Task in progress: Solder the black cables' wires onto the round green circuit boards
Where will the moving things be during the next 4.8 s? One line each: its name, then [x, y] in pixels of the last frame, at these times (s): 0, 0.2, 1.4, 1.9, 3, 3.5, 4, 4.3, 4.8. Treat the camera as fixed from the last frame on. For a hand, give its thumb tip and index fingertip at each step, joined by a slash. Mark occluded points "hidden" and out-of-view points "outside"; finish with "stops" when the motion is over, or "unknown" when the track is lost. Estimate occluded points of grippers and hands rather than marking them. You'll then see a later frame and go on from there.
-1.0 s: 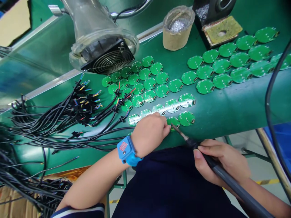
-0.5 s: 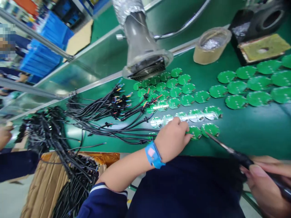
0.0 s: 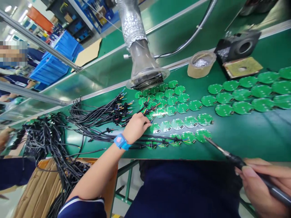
soldering iron: [259, 178] [265, 181] [274, 193] [281, 196] [269, 191] [260, 191] [271, 183] [265, 182] outside
long black cable: [121, 129] [120, 132] [146, 137] [145, 137] [144, 136] [143, 135] [142, 134] [142, 135] [140, 135]
left hand: [150, 125]/[149, 124] [148, 128]/[151, 126] [205, 143]/[205, 143] [204, 142]/[203, 145] [203, 143]/[203, 142] [202, 139]/[202, 141] [201, 137]/[201, 142] [201, 136]/[202, 140] [199, 135]/[201, 140]
right hand: [238, 168]/[249, 169] [241, 168]/[253, 171] [240, 171]/[250, 170] [245, 174]/[255, 173] [236, 167]/[245, 167] [233, 166]/[240, 168] [237, 162]/[245, 161] [235, 160]/[243, 161] [252, 161]/[265, 163]

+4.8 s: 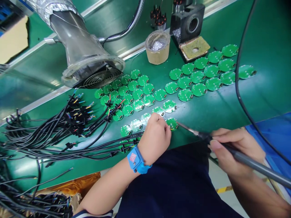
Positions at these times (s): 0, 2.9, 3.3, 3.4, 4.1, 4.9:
soldering iron: [236, 154] [182, 141] [181, 142] [181, 143] [152, 159] [164, 147]
long black cable: [105, 145] [126, 182] stops
bunch of long black cables: [82, 155] [58, 184] [55, 176] stops
short black cable: hidden hidden [101, 127] [104, 132] [102, 166] [89, 172]
left hand: [167, 126]/[169, 131] [0, 144]/outside [127, 124]/[125, 111] [123, 124]/[125, 111] [124, 156]/[126, 150] [117, 155]/[119, 155]
right hand: [209, 141]/[217, 141] [172, 141]/[167, 137] [170, 141]/[166, 137] [171, 142]/[166, 136] [147, 163]/[144, 164] [153, 148]/[147, 141]

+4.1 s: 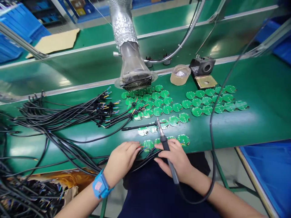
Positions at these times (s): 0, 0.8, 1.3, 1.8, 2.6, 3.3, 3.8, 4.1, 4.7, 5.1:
soldering iron: [169, 156] [184, 145] [179, 145] [177, 146] [181, 144] [178, 144] [177, 145] [195, 138] [206, 139] [192, 140]
short black cable: [125, 153] [118, 153] [117, 152] [116, 151] [116, 149] [115, 149] [115, 149] [118, 148] [115, 148] [115, 148]
short black cable: [142, 126] [142, 126] [142, 126] [142, 126] [142, 126] [142, 126] [142, 126] [142, 126] [151, 123] [130, 146]
left hand: [140, 150]/[141, 147] [136, 148]/[137, 148] [138, 148]/[138, 150] [138, 147]/[138, 150] [138, 147]/[137, 150] [138, 147]/[138, 149] [138, 147]/[137, 149] [137, 147]/[136, 150] [165, 122]/[163, 122] [149, 147]/[148, 148]
right hand: [162, 160]/[162, 158] [174, 144]/[167, 139] [166, 144]/[163, 145] [165, 144]/[162, 144] [169, 142]/[165, 141] [166, 143]/[162, 142] [166, 144]/[162, 143] [184, 137]/[185, 133] [191, 129]/[196, 128] [176, 140]/[177, 141]

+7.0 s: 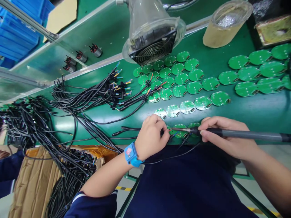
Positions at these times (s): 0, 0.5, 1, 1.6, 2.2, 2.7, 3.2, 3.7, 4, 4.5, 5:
soldering iron: [226, 133] [265, 131] [261, 128] [265, 128] [261, 127] [256, 131] [260, 131] [256, 132] [256, 132] [253, 134] [279, 144]
short black cable: hidden hidden [142, 91] [168, 105] [160, 127] stops
short black cable: hidden hidden hidden [162, 104] [152, 112] stops
short black cable: hidden hidden hidden [162, 103] [167, 107] stops
left hand: [167, 130]/[167, 132] [166, 121]/[162, 124] [157, 93]/[158, 88] [180, 105]/[181, 103] [182, 133]/[182, 132] [183, 131]/[182, 131] [184, 131]/[182, 132] [184, 131]/[183, 131] [183, 130]/[182, 132] [183, 129]/[181, 134] [183, 128]/[181, 131]
right hand: [201, 132]/[201, 130] [237, 123]/[244, 116] [235, 120]/[243, 112] [236, 117]/[242, 110] [224, 123]/[226, 127] [221, 126]/[225, 131] [225, 126]/[229, 129] [222, 127]/[226, 129] [222, 128]/[225, 130] [220, 130]/[223, 131] [238, 135]/[250, 131]

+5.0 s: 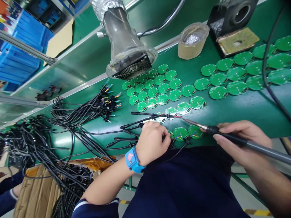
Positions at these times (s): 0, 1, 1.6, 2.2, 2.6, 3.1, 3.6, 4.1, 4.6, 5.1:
soldering iron: [243, 142] [255, 139] [252, 141] [250, 138] [249, 140] [266, 141] outside [282, 143] [281, 141] outside
short black cable: [139, 122] [157, 132] [157, 132] [157, 132] [157, 133] [157, 133] hidden hidden hidden hidden
short black cable: [155, 115] [155, 115] [155, 115] [155, 115] [155, 115] [155, 115] [161, 117] [166, 126] stops
left hand: [168, 133]/[167, 137] [183, 133]/[182, 134] [183, 133]/[181, 135] [183, 133]/[181, 135] [182, 132]/[180, 136] [183, 132]/[179, 136] [184, 122]/[188, 117] [200, 126]/[197, 129] stops
right hand: [213, 136]/[221, 132] [218, 135]/[225, 134] [216, 136]/[223, 135] [216, 133]/[223, 133] [216, 136]/[221, 134] [227, 132]/[234, 131] [248, 132]/[256, 131] [238, 135]/[245, 133] [238, 134]/[244, 132] [246, 132]/[253, 133]

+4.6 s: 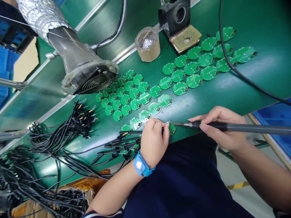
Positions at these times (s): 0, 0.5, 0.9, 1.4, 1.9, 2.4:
soldering iron: [228, 127] [234, 124] [231, 126] [234, 126] [236, 127] [239, 126]
right hand: [199, 126]/[202, 124] [204, 123]/[208, 123] [201, 124]/[206, 124] [205, 125]/[209, 124] [207, 125]/[211, 124] [207, 126]/[212, 124]

